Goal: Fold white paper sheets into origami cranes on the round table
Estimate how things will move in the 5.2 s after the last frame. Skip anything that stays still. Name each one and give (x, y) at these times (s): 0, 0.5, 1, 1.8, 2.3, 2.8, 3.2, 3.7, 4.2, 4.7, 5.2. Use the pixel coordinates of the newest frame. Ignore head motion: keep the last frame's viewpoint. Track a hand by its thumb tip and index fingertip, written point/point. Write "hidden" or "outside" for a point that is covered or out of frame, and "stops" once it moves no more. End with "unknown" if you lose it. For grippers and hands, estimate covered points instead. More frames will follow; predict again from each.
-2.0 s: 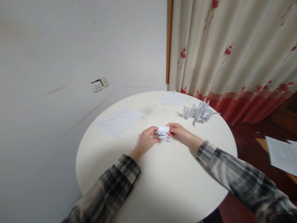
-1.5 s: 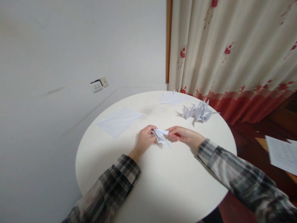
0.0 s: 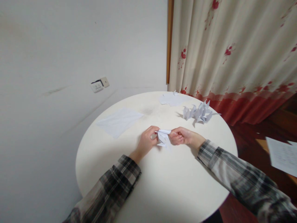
white paper origami crane: (163, 137) (167, 136) (163, 128) (159, 123) (162, 126) (162, 127) (162, 127) (160, 125) (160, 125) (162, 128) (161, 129)
right hand: (171, 136)/(178, 134) (170, 135)/(177, 133) (168, 127)/(171, 127) (169, 129)/(168, 129) (169, 125)/(169, 127) (168, 130)/(170, 130) (169, 129)/(171, 127) (167, 128)/(168, 127) (170, 123)/(170, 124) (170, 122)/(170, 123) (166, 127)/(167, 127)

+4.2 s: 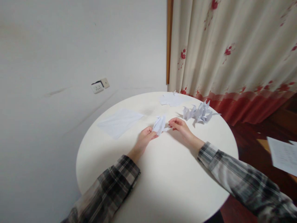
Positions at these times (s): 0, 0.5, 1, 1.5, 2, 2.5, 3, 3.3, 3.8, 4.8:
right hand: (170, 123)/(170, 124) (169, 123)/(170, 123) (166, 128)/(167, 127) (165, 130)/(165, 126) (168, 132)/(167, 131) (166, 127)/(163, 129) (163, 134)/(160, 135) (164, 136)/(160, 135) (165, 134)/(163, 133) (164, 131)/(163, 132)

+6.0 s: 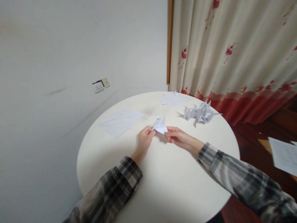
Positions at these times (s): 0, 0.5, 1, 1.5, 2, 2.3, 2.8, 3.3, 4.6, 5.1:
left hand: (156, 131)/(154, 134) (157, 132)/(155, 135) (158, 132)/(158, 134) (158, 131)/(160, 132) (158, 132)/(159, 133) (158, 132)/(159, 133) (160, 132)/(162, 129) (160, 129)/(163, 130) (159, 128)/(160, 129) (155, 125)/(153, 130)
right hand: (165, 135)/(165, 135) (165, 134)/(167, 136) (165, 131)/(165, 135) (166, 133)/(163, 132) (169, 130)/(166, 131) (170, 132)/(166, 133) (170, 133)/(169, 135) (168, 135)/(169, 137) (168, 135)/(164, 134) (166, 129)/(165, 132)

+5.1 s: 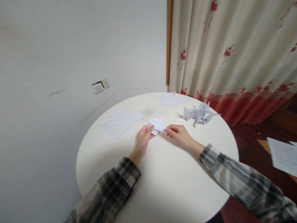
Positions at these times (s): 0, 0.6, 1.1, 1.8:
left hand: (154, 126)/(152, 131) (158, 129)/(155, 132) (161, 131)/(157, 133) (160, 130)/(159, 132)

